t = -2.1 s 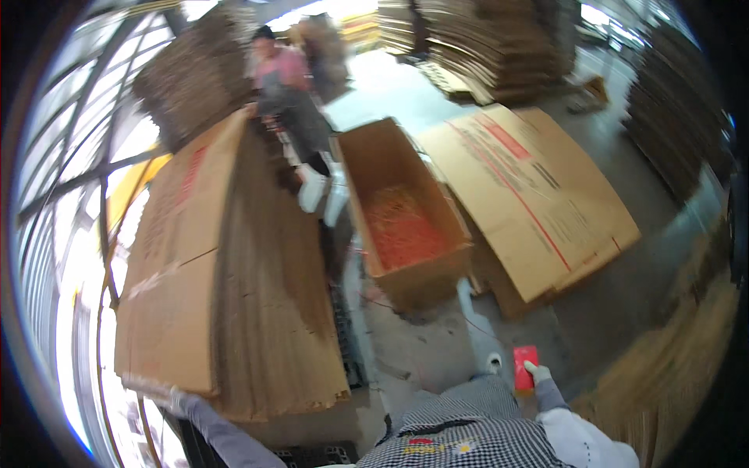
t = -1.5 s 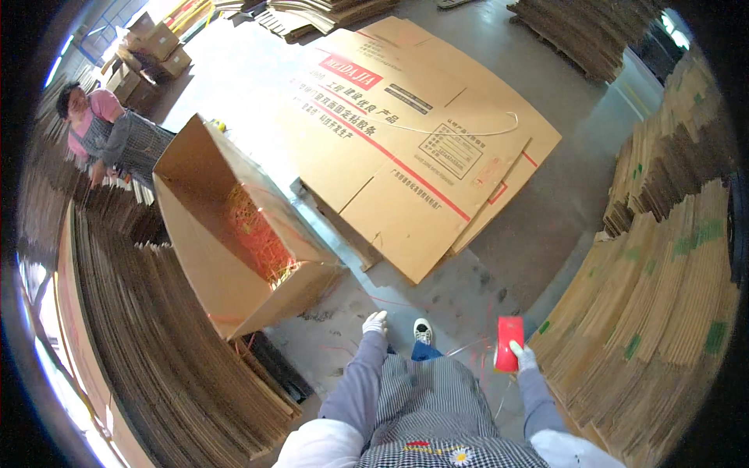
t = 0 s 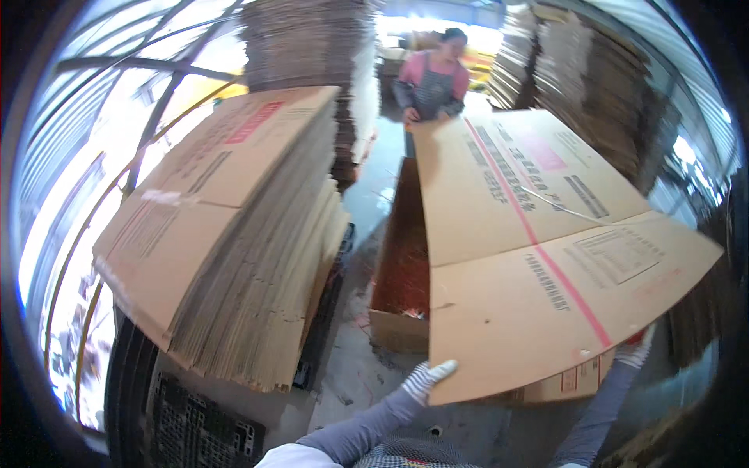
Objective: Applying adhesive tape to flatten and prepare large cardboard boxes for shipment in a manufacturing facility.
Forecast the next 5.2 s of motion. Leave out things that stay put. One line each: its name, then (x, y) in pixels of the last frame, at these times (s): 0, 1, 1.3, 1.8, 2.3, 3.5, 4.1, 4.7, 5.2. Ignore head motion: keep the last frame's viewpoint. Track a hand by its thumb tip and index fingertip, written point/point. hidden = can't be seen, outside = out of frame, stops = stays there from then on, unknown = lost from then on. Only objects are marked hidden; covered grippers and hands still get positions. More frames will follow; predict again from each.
red tape dispenser: (633, 338) (543, 344) (544, 374) (545, 401) (580, 386) (440, 390) (426, 385) (499, 385) (573, 375)
flattened printed cardboard box: (532, 240) (432, 270) (418, 270) (425, 286) (425, 286) (425, 286) (425, 286) (412, 298) (426, 296)
white plastic strap: (564, 208) (564, 208) (564, 208) (564, 208) (498, 323) (296, 332) stops
left hand: (453, 363)/(460, 360) (433, 370)/(427, 361) (411, 381)/(414, 384) (487, 319)/(488, 315) (476, 436)/(473, 432) (414, 369)/(430, 370) (329, 370)/(325, 373) (332, 361)/(333, 366) (345, 355)/(335, 354)
right hand: (651, 324)/(643, 308) (565, 352)/(550, 341) (563, 371)/(551, 368) (559, 400)/(550, 398) (596, 386)/(585, 384) (454, 403)/(450, 382) (422, 394)/(438, 384) (482, 399)/(494, 389) (568, 373)/(573, 370)

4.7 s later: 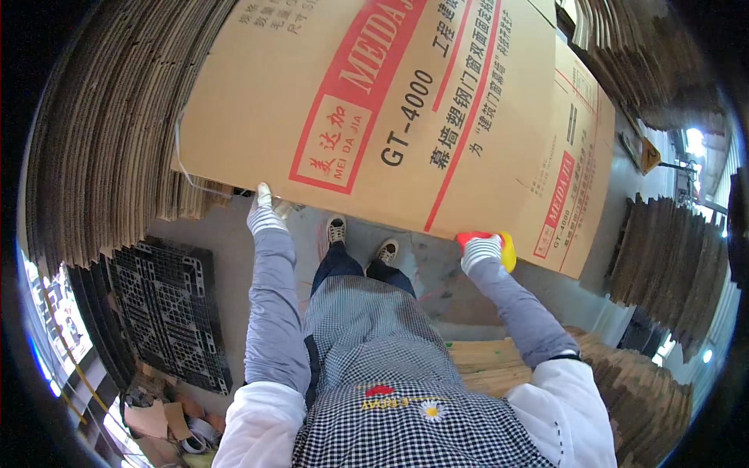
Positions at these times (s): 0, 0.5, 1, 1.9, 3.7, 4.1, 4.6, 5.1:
red tape dispenser: (485, 245) (551, 257) hidden hidden (527, 298) (556, 175) (474, 14) (438, 16)
flattened printed cardboard box: (392, 82) (420, 87) (413, 88) (413, 74) (399, 6) (377, 11) stops
left hand: (261, 184)/(265, 186) (281, 175)/(264, 173) (249, 153)/(220, 175) (202, 162)/(217, 151) (364, 182)/(372, 147) (473, 186)/(464, 176) outside outside
right hand: (461, 256)/(477, 247) (547, 253)/(551, 250) (515, 243)/(501, 238) (544, 254)/(534, 246) (544, 298)/(533, 290) (594, 190)/(558, 165) (502, 27)/(495, 19) (430, 3)/(453, 19)

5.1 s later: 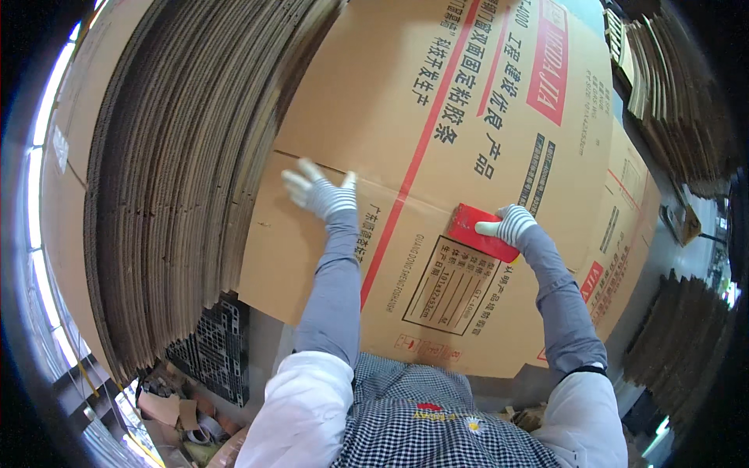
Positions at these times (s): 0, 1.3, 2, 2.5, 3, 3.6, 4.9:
red tape dispenser: (483, 233) (545, 338) hidden hidden (452, 358) (451, 369) (460, 395)
flattened printed cardboard box: (439, 164) (459, 140) (291, 327) (105, 304) (88, 315) (626, 341) (626, 341)
flattened printed cardboard box: (620, 228) (620, 228) (620, 228) (620, 228) (620, 228) (620, 228) (569, 284)
left hand: (332, 173)/(308, 167) (351, 320)/(367, 318) (339, 436)/(326, 413) (134, 315)/(139, 305) (131, 310)/(115, 309) (202, 308)/(167, 292) (504, 337)/(491, 326)
right hand: (477, 230)/(499, 223) (546, 338)/(555, 341) (509, 378)/(508, 376) (481, 354)/(479, 341) (461, 358)/(462, 353) (457, 371)/(452, 367) (466, 399)/(459, 395)

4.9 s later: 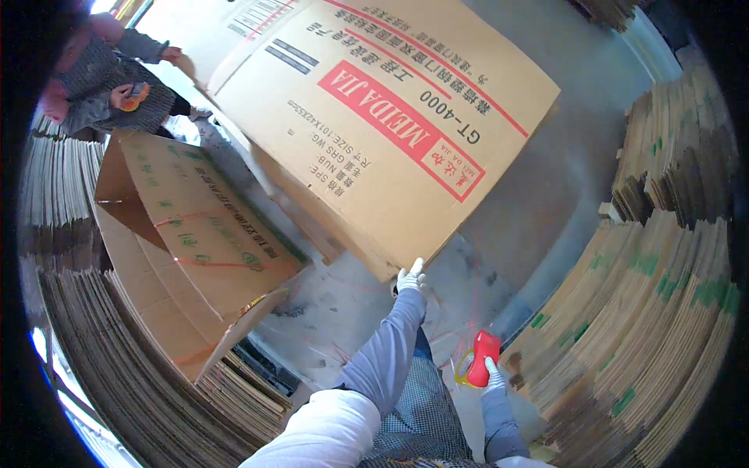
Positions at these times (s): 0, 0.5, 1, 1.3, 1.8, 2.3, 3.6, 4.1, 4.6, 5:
red tape dispenser: (481, 359) (493, 347) (472, 337) (494, 340) (484, 348) (443, 312) (524, 226) (489, 283) (429, 360) (462, 366)
flattened printed cardboard box: (386, 111) (388, 94) (340, 89) (383, 102) (367, 114) (346, 129) (334, 109) (270, 141) (156, 306) (232, 231)
left hand: (422, 260)/(408, 265) (409, 270)/(403, 272) (387, 275)/(378, 275) (412, 269)/(407, 269) (404, 264)/(405, 268) (386, 288)/(381, 280) (305, 352)/(306, 334) (289, 467)/(287, 445) outside (267, 422)/(276, 413)
right hand: (489, 358)/(486, 353) (490, 345)/(485, 340) (483, 334)/(475, 329) (500, 337)/(497, 335) (495, 345)/(491, 342) (457, 304)/(450, 297) (509, 197)/(492, 192) (526, 238)/(512, 224) (431, 354)/(429, 326) (453, 371)/(451, 360)

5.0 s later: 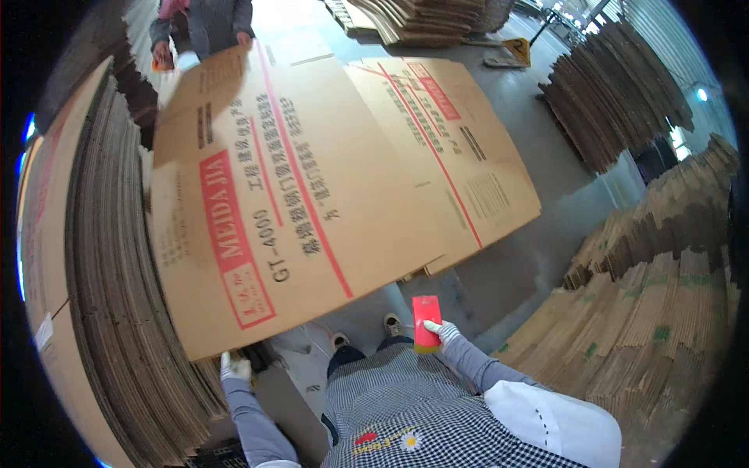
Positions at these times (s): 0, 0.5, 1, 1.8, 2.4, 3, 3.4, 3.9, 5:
red tape dispenser: (427, 323) (434, 321) (367, 324) (304, 336) (354, 315) (418, 254) (445, 293) (447, 288) (407, 313)
flattened printed cardboard box: (287, 187) (255, 208) (250, 221) (250, 221) (248, 230) (226, 237) (226, 237) (217, 239) (247, 233)
left hand: (219, 354)/(229, 353) (278, 315)/(296, 319) (299, 318)/(342, 305) (260, 338)/(260, 338) (225, 346)/(232, 345) (220, 351)/(224, 351) (234, 317)/(218, 334) (406, 282)/(406, 279) (307, 336)/(318, 342)
right hand: (421, 322)/(418, 320) (442, 315)/(436, 315) (383, 334)/(371, 317) (308, 341)/(315, 321) (360, 324)/(369, 304) (425, 272)/(425, 256) (446, 304)/(459, 284) (448, 290)/(452, 284) (422, 304)/(408, 293)

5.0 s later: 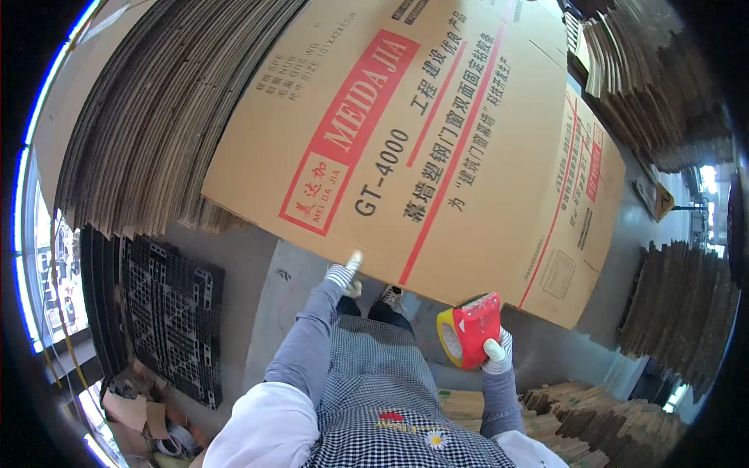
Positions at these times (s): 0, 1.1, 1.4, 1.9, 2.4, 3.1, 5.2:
red tape dispenser: (470, 332) (373, 275) (400, 304) (492, 298) (485, 247) (477, 243) (473, 333)
flattened printed cardboard box: (398, 135) (394, 148) (384, 139) (387, 138) (395, 132) (439, 96) (438, 98)
left hand: (356, 255)/(356, 266) (283, 216)/(263, 206) (270, 213)/(274, 216) (266, 218)/(271, 221) (336, 221)/(306, 210) (412, 263)/(425, 261) (328, 240)/(330, 230)
right hand: (492, 341)/(482, 318) (366, 280)/(396, 271) (403, 320)/(426, 305) (482, 316)/(498, 304) (471, 264)/(491, 248) (459, 262)/(486, 241) (453, 334)/(475, 338)

